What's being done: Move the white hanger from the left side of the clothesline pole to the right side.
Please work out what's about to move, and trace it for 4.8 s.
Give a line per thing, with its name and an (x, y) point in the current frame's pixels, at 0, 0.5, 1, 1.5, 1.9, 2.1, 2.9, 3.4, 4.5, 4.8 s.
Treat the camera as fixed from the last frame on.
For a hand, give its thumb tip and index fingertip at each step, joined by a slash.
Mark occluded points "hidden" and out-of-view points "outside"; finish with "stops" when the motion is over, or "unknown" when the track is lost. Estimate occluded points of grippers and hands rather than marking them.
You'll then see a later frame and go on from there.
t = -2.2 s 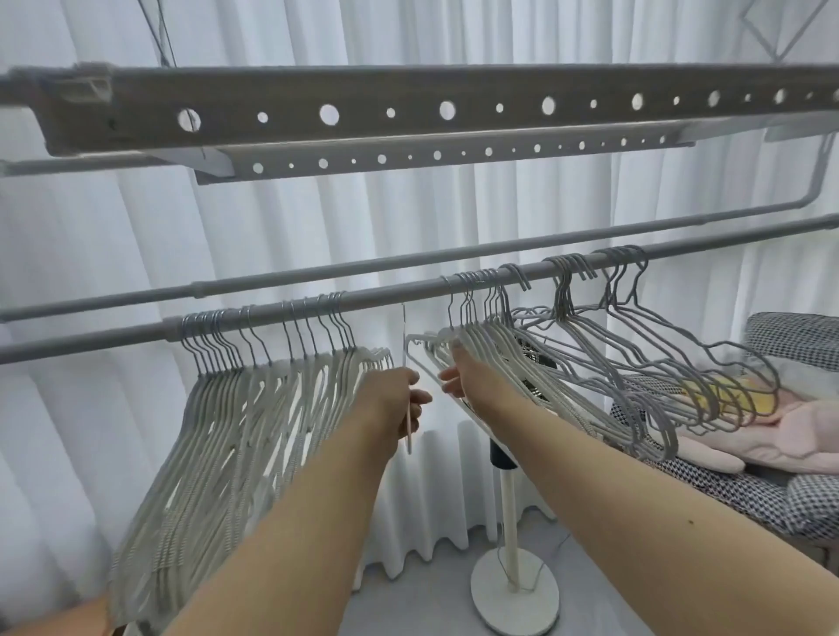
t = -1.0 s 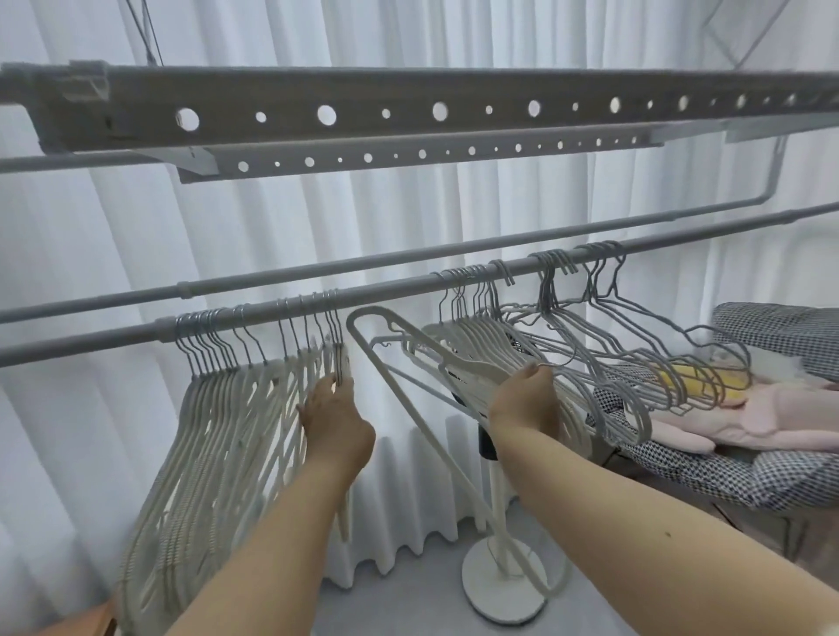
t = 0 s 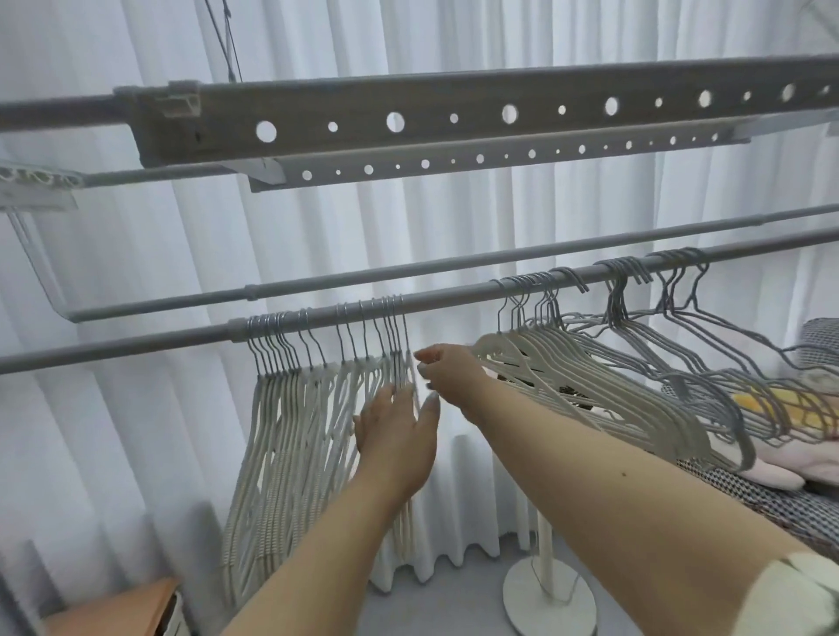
small bunch of white hangers: (570, 393) (542, 387) (515, 400) (459, 429) (460, 449) (460, 449) hidden hidden hidden hidden
white plastic hanger: hidden hidden hidden hidden hidden hidden (540, 409) (529, 379) (505, 422) (526, 420)
left hand: (427, 393)/(419, 393) (441, 386)/(429, 381) (437, 390)/(425, 385) (429, 390)/(422, 382) (441, 377)/(439, 370) (462, 369)/(464, 370) (532, 396)/(536, 405) (519, 389)/(530, 396) (455, 355)/(469, 360) (456, 449)/(443, 393)
right hand: (423, 368)/(415, 355) (530, 383)/(552, 367) (528, 393)/(528, 378) (447, 400)/(439, 380) (463, 372)/(460, 365) (504, 368)/(506, 355) (529, 313)/(516, 362) (535, 308)/(523, 364) (546, 369)/(537, 387) (637, 366)/(601, 393)

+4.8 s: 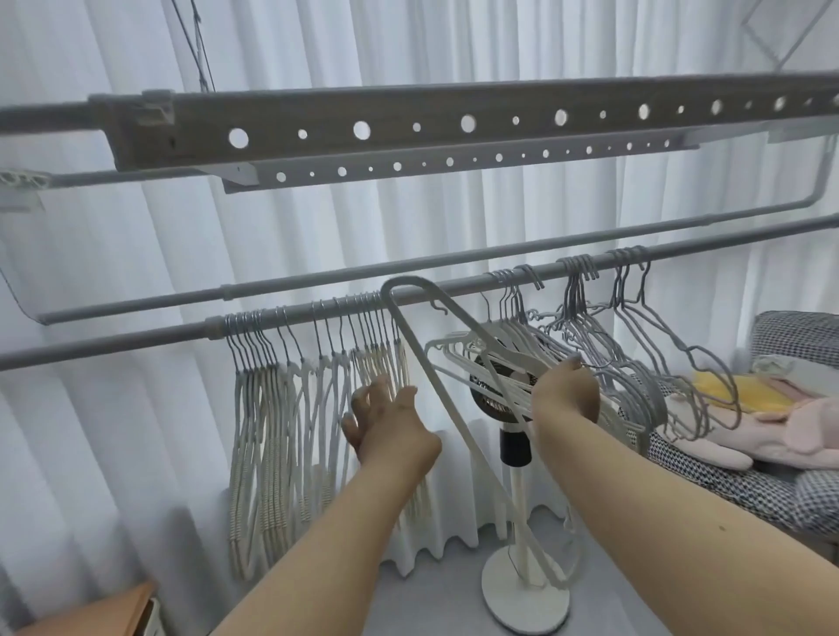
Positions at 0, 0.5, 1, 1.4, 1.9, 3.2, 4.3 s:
white plastic hanger: (488, 407) (476, 414) (428, 387) (417, 403) hidden hidden hidden
white plastic hanger: hidden (510, 368) (510, 368) (510, 368) (509, 369) (439, 385) (511, 406)
left hand: (424, 435)/(412, 384) (404, 439)/(397, 388) (401, 432)/(395, 388) (407, 414)/(401, 384) (446, 394)/(452, 359) (446, 346)/(446, 358) (419, 416)/(418, 398)
right hand: (587, 354)/(557, 380) (509, 329)/(496, 345) (417, 340)/(412, 324) (465, 337)/(465, 328) (526, 352)/(533, 338) (477, 348)/(473, 375) (607, 355)/(585, 379)

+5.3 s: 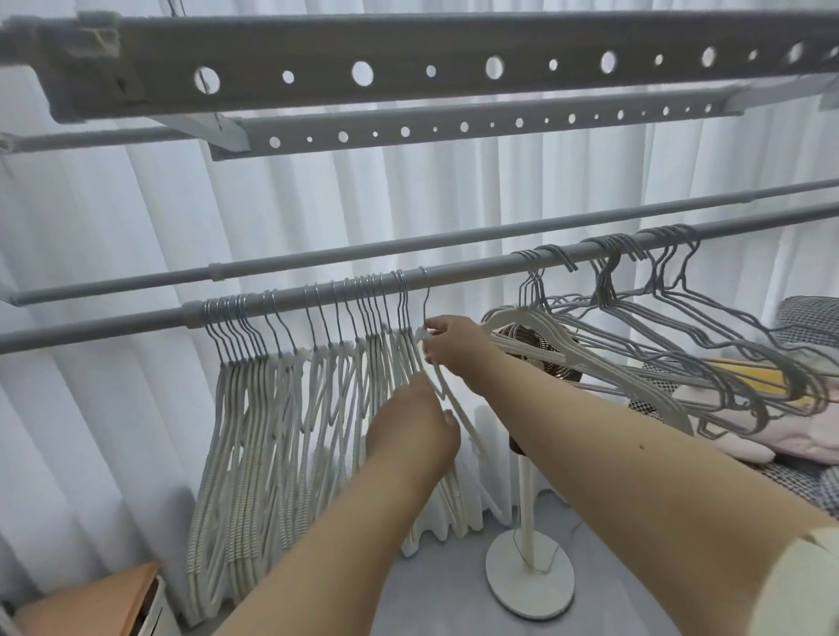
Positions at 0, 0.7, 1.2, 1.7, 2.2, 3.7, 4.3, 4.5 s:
small bunch of white hangers: (577, 361) (602, 370) (593, 371) (540, 355) (460, 375) (485, 405) (485, 411) (466, 408)
gray wire hanger: hidden hidden hidden hidden (564, 363) (532, 378) (540, 363) (539, 367)
left hand: (441, 401)/(425, 387) (549, 353)/(527, 324) (585, 344)/(578, 345) (557, 346)/(546, 357) (500, 337)/(469, 331) (547, 345)/(549, 353) (487, 370)/(473, 325) (465, 387)/(463, 325)
right hand: (424, 337)/(425, 328) (620, 334)/(617, 341) (586, 361)/(592, 374) (572, 316)/(567, 319) (559, 342)/(550, 346) (546, 327)/(540, 353) (586, 329)/(573, 353) (613, 327)/(583, 352)

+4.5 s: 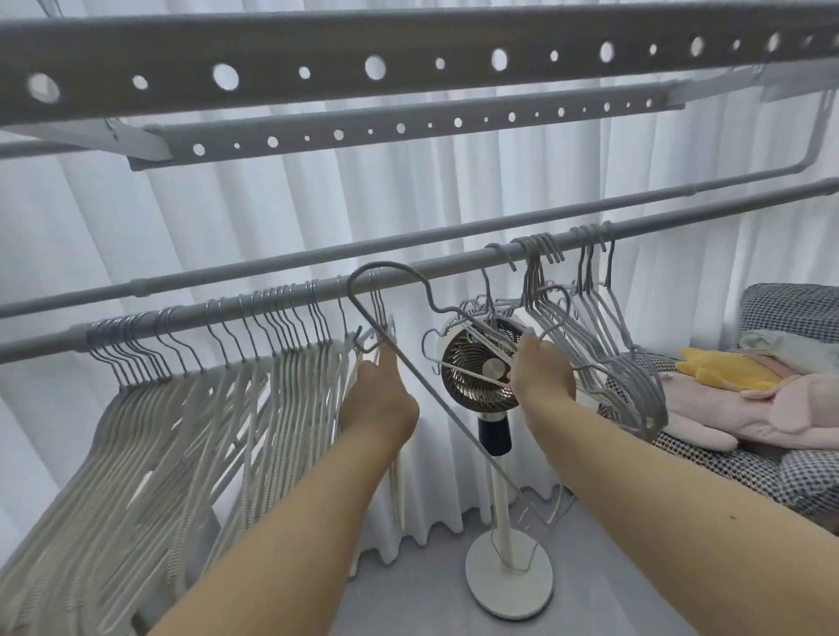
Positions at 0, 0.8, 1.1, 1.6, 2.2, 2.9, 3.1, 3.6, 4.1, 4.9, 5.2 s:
gray wire hanger: (465, 374) (503, 362) (482, 364) (431, 403) (452, 398) stops
gray wire hanger: hidden hidden hidden (526, 357) (510, 369) (471, 345) (465, 356) (487, 366) (544, 353) (519, 381) (469, 381)
left hand: (393, 397)/(392, 333) (388, 395)/(394, 321) (391, 397)/(393, 323) (401, 377)/(393, 335) (464, 305)/(484, 348) (470, 317)/(480, 316) (469, 321)/(478, 318) (452, 309)/(466, 343) (426, 358)/(407, 319) (395, 327)/(417, 327) (402, 328)/(419, 327)
right hand: (539, 329)/(515, 355) (574, 336)/(573, 353) (498, 318)/(497, 302) (423, 339)/(422, 318) (532, 358)/(527, 359) (519, 337)/(511, 354) (512, 339)/(506, 355) (521, 299)/(515, 339) (633, 301)/(612, 325) (494, 305)/(491, 312) (461, 311)/(450, 300)

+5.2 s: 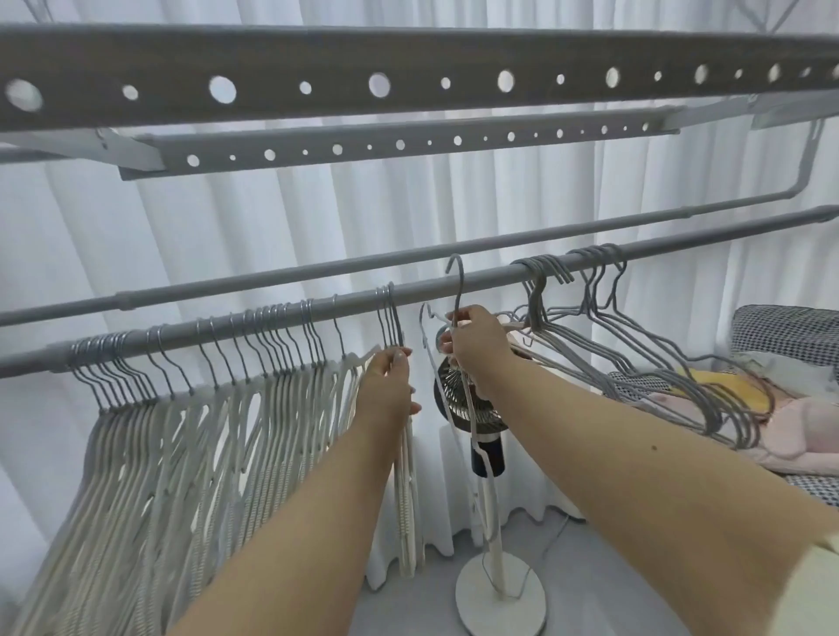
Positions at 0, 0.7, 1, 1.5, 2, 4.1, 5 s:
gray wire hanger: (465, 407) (423, 432) (423, 432) hidden hidden hidden hidden
bunch of gray wire hangers: (583, 370) (583, 370) (569, 372) (487, 416) (492, 419) (485, 415) (485, 415)
gray wire hanger: hidden hidden hidden (577, 363) (563, 360) (584, 376) (604, 392)
left hand: (397, 350)/(414, 350) (392, 347)/(404, 345) (388, 332)/(393, 338) (425, 317)/(437, 332) (496, 319)/(509, 338) (565, 331)/(575, 365) (472, 382)/(431, 409)
right hand: (458, 333)/(446, 322) (443, 337)/(444, 331) (557, 354)/(565, 338) (445, 385)/(459, 390) (573, 318)/(572, 313) (527, 334)/(522, 340) (675, 341)/(657, 359)

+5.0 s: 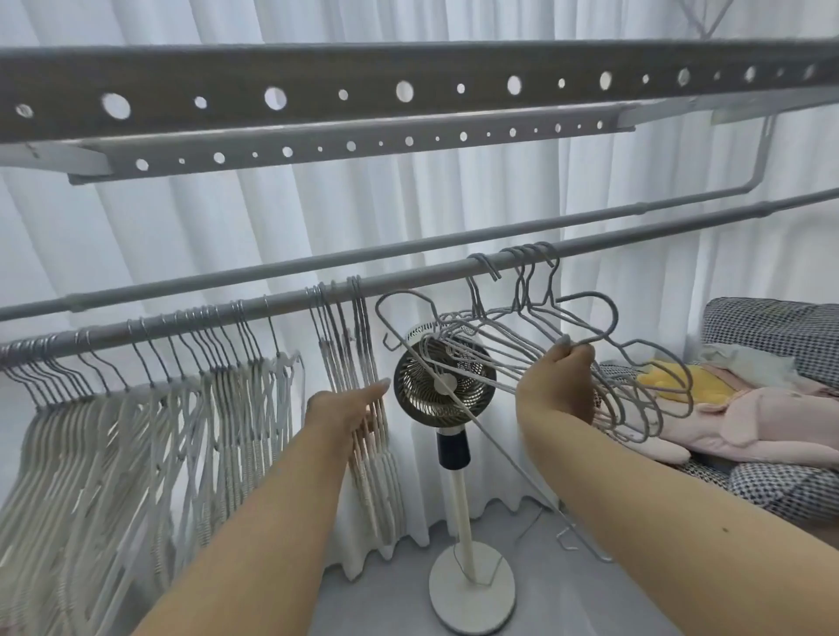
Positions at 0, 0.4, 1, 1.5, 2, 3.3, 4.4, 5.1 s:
gray wire hanger: (505, 387) (474, 379) (398, 374) (387, 417) (387, 417) hidden hidden hidden
gray wire hanger: (518, 354) (518, 354) (518, 354) (518, 354) (492, 366) (455, 392) (472, 384) (476, 382)
left hand: (394, 378)/(362, 404) (405, 373)/(380, 401) (387, 387)/(375, 406) (385, 383)/(377, 403) (372, 330)/(358, 341) (449, 377)/(461, 378) (356, 370)/(337, 368) (373, 403)/(303, 356)
right hand: (576, 338)/(567, 354) (522, 319)/(520, 333) (396, 333)/(390, 317) (391, 326)/(398, 340) (505, 333)/(509, 341) (483, 327)/(489, 319) (524, 335)/(528, 390) (507, 330)/(502, 362)

